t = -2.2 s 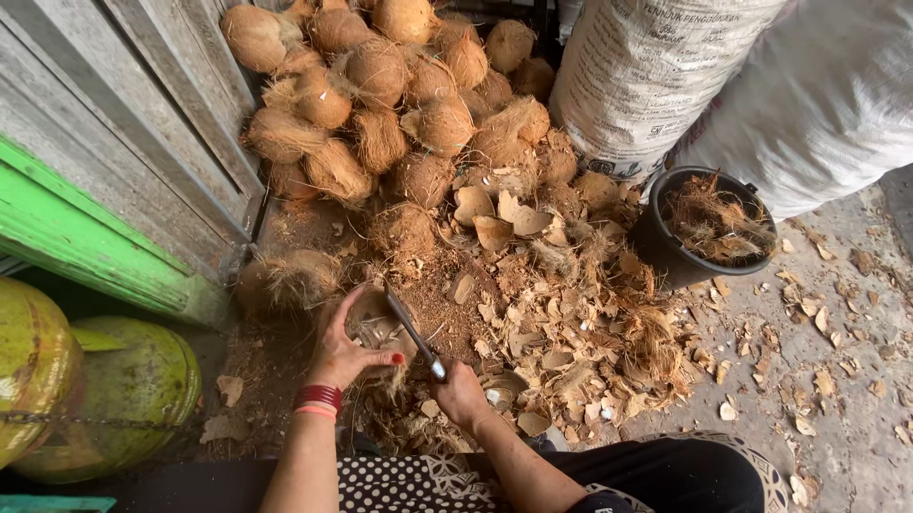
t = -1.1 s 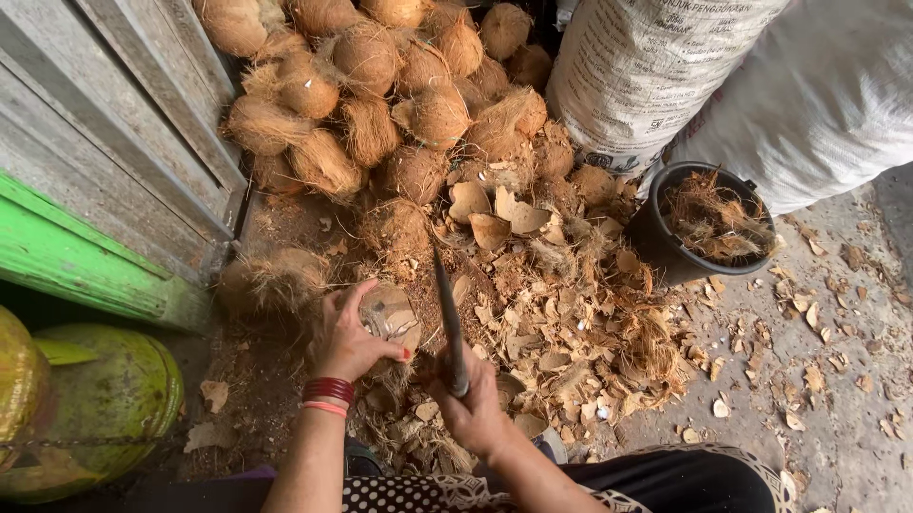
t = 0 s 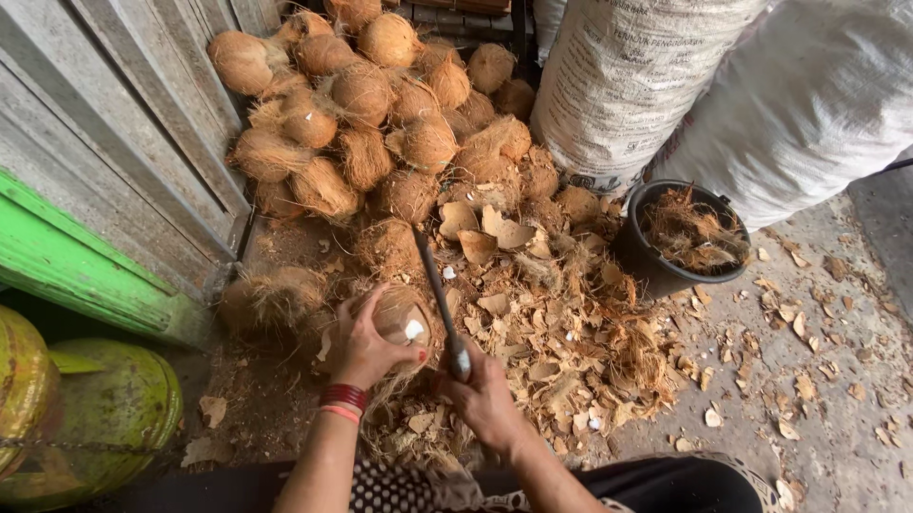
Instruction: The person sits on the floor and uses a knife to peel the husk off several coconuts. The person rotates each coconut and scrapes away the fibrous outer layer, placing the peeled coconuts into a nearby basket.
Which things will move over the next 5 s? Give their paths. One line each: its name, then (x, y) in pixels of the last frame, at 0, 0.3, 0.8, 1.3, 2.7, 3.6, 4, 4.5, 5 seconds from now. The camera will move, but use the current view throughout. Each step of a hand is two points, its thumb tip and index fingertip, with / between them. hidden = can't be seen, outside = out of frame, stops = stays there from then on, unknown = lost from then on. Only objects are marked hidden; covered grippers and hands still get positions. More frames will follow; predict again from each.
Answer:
cleaver knife with wooden handle: (454, 342) (484, 346) (458, 356) (469, 363) (439, 339) (463, 349) (411, 348) (412, 377) (429, 346)
brown coconut with white chipped spots: (394, 323) (401, 319) (403, 311) (417, 312) (381, 321) (363, 324) (371, 313) (372, 303) (381, 303)
left hand: (419, 355)/(382, 280) (431, 350)/(390, 277) (432, 341)/(393, 272) (450, 353)/(423, 277) (410, 355)/(367, 281) (389, 354)/(342, 279) (395, 335)/(352, 265) (392, 332)/(352, 259) (408, 329)/(385, 255)
right hand: (447, 381)/(449, 380) (460, 373)/(457, 376) (443, 390)/(444, 380) (456, 397)/(459, 387) (441, 381)/(445, 377) (454, 377)/(451, 375) (428, 369)/(414, 354) (423, 390)/(421, 380) (432, 388)/(427, 367)

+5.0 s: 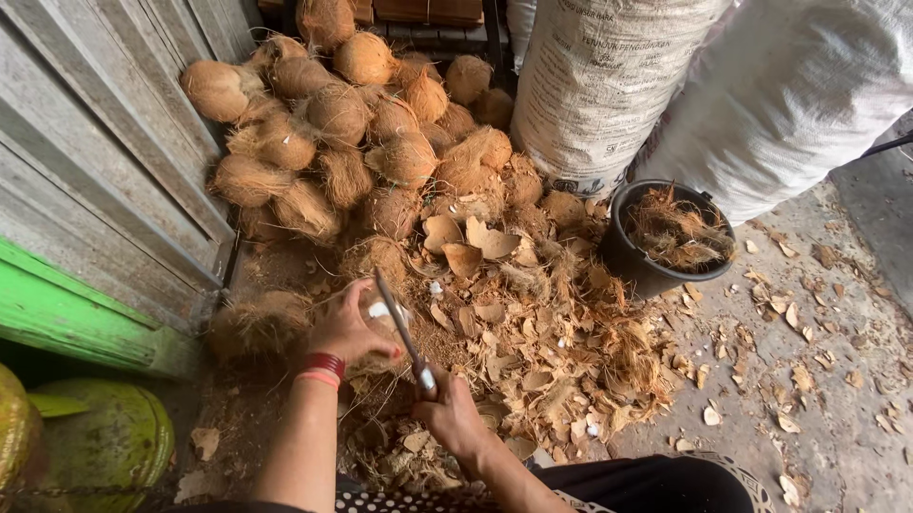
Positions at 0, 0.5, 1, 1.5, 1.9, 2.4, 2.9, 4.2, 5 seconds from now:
cleaver knife with wooden handle: (419, 365) (459, 359) (402, 364) (418, 373) (424, 376) (422, 386) (425, 344) (435, 377) (428, 371)
brown coconut with white chipped spots: (369, 325) (356, 333) (347, 351) (355, 348) (357, 359) (358, 351) (353, 322) (361, 349) (370, 357)
left hand: (398, 349)/(372, 276) (371, 376)/(347, 295) (363, 398)/(335, 312) (382, 401)/(347, 318) (350, 361)/(319, 323) (391, 371)/(332, 324) (371, 375)/(306, 319) (384, 383)/(346, 328) (395, 379)/(352, 330)
right hand: (425, 408)/(419, 387) (453, 385)/(448, 384) (418, 396)/(413, 387) (419, 403)/(422, 397) (422, 415)/(420, 400) (426, 419)/(421, 404) (425, 396)/(435, 388) (431, 421)/(432, 409) (429, 412)/(427, 406)

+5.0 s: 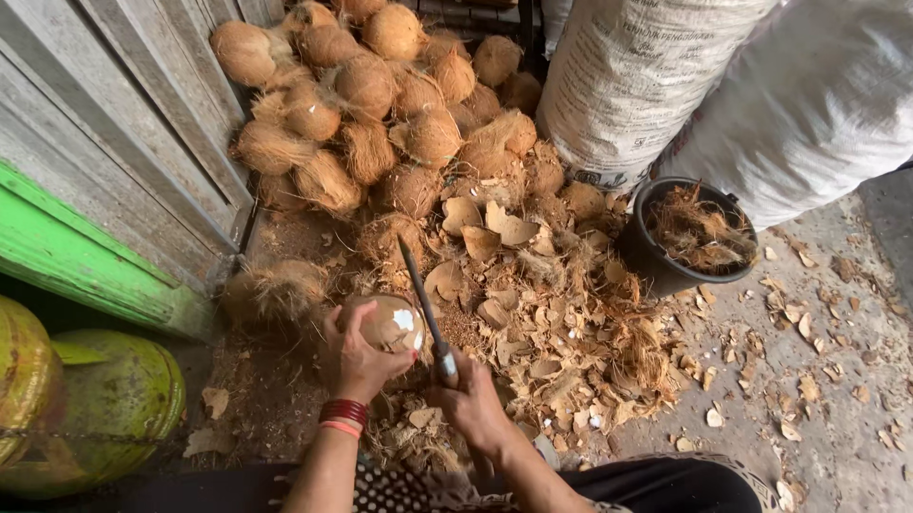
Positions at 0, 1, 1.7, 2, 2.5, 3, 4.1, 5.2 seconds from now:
cleaver knife with wooden handle: (441, 349) (461, 342) (472, 338) (446, 367) (449, 355) (453, 344) (441, 362) (451, 364)
brown coconut with white chipped spots: (384, 331) (376, 311) (392, 338) (384, 339) (386, 331) (394, 327) (372, 316) (391, 317)
left hand: (407, 354)/(368, 302) (387, 346)/(372, 286) (418, 378)/(391, 305) (415, 387)/(392, 314) (414, 374)/(385, 307) (419, 372)/(396, 306) (399, 358)/(376, 291) (406, 352)/(402, 284)
right hand: (438, 389)/(437, 383) (453, 375)/(455, 374) (454, 379)/(458, 376) (438, 414)/(445, 399) (444, 406)/(448, 385) (446, 389)/(453, 384) (435, 405)/(439, 398) (446, 389)/(441, 389)

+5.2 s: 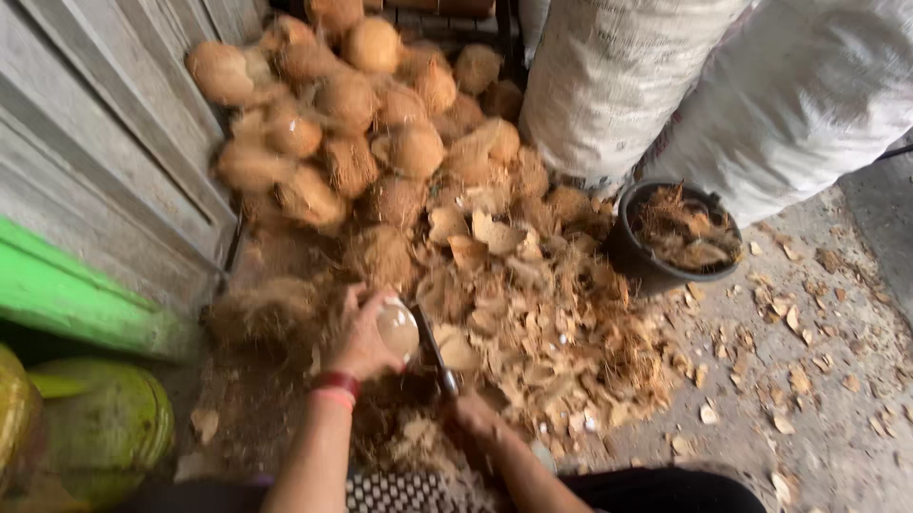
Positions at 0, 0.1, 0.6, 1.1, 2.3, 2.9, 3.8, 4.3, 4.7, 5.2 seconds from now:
cleaver knife with wooden handle: (444, 373) (452, 375) (432, 343) (434, 367) (440, 377) (450, 356) (436, 363) (445, 359) (451, 350) (433, 343)
brown coconut with white chipped spots: (381, 329) (373, 329) (358, 342) (347, 331) (368, 331) (372, 321) (361, 326) (363, 320) (347, 335) (359, 332)
left hand: (398, 363)/(391, 295) (385, 362)/(379, 298) (380, 347)/(324, 307) (369, 336)/(318, 305) (393, 369)/(360, 297) (398, 366)/(369, 299) (391, 366)/(364, 298) (382, 357)/(380, 290) (373, 345)/(337, 298) (382, 346)/(340, 298)
right hand: (440, 399)/(435, 399) (441, 409)/(440, 410) (427, 389)/(429, 385) (428, 414)/(429, 414) (435, 398)/(433, 399) (447, 402)/(449, 400) (434, 402)/(430, 404) (425, 397)/(424, 394) (440, 388)/(443, 387) (428, 391)/(431, 386)

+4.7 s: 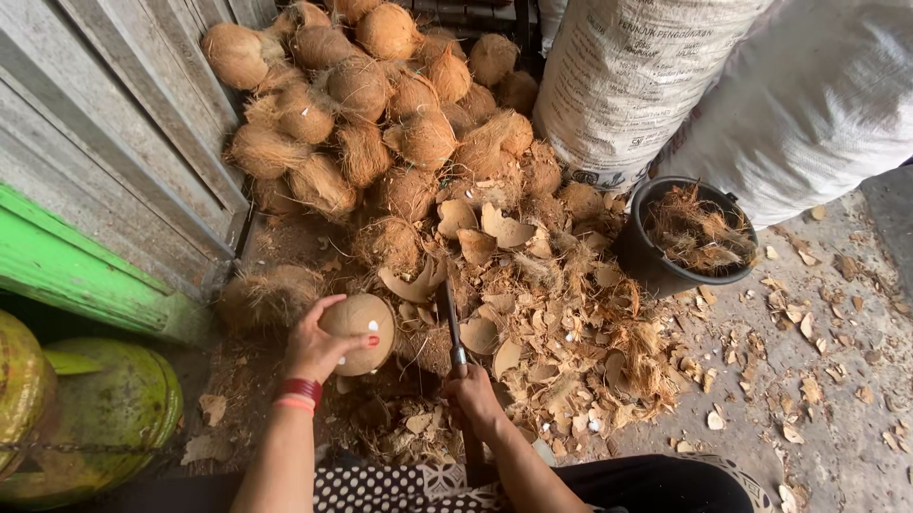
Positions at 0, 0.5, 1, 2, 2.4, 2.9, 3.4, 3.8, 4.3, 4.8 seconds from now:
cleaver knife with wooden handle: (458, 351) (439, 343) (435, 347) (431, 341) (433, 369) (458, 345) (480, 325) (477, 344) (435, 353) (563, 318)
brown coconut with white chipped spots: (355, 333) (367, 331) (367, 326) (361, 338) (365, 338) (348, 347) outside outside outside outside
left hand: (380, 344)/(345, 297) (390, 345)/(349, 296) (385, 346)/(362, 287) (374, 355)/(341, 302) (379, 362)/(347, 305) (316, 344)/(322, 326) outside outside outside unknown
right hand: (446, 388)/(450, 387) (434, 390)/(437, 385) (434, 379)/(430, 376) (428, 387)/(429, 383) (418, 407)/(424, 405) (451, 376)/(452, 363) (473, 366)/(478, 366) (478, 378)/(479, 381) (440, 381)/(447, 385) (542, 342)/(545, 344)

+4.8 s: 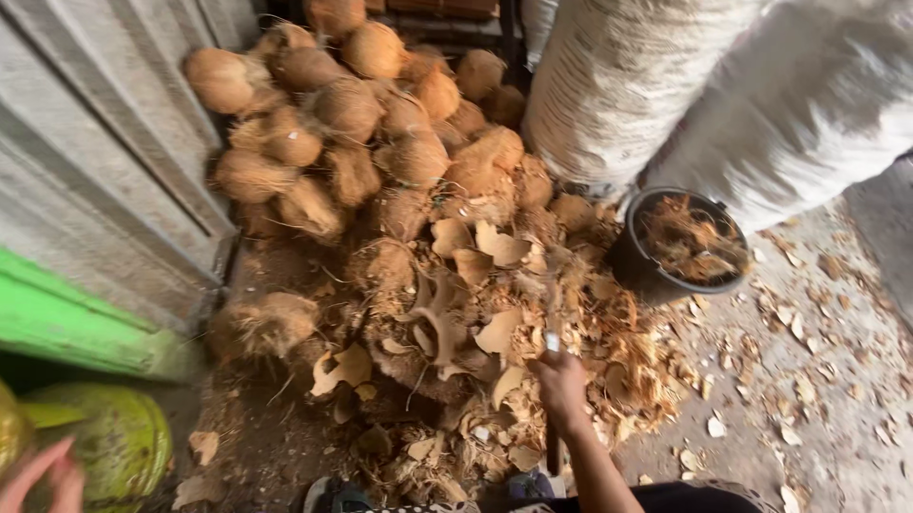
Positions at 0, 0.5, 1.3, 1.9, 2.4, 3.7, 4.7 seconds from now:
cleaver knife with wooden handle: (552, 339) (453, 326) (453, 326) (453, 326) (453, 326) (534, 346) (477, 388)
fibrous light brown coconut: (572, 214) (572, 214) (557, 200) (574, 203) (506, 232) (346, 368) (361, 368)
right hand: (533, 365)/(536, 367) (490, 308)/(490, 295) (538, 208)/(554, 189) (585, 201)/(604, 193) (545, 214)/(497, 222) (513, 351)/(517, 364) (471, 414)/(469, 419)

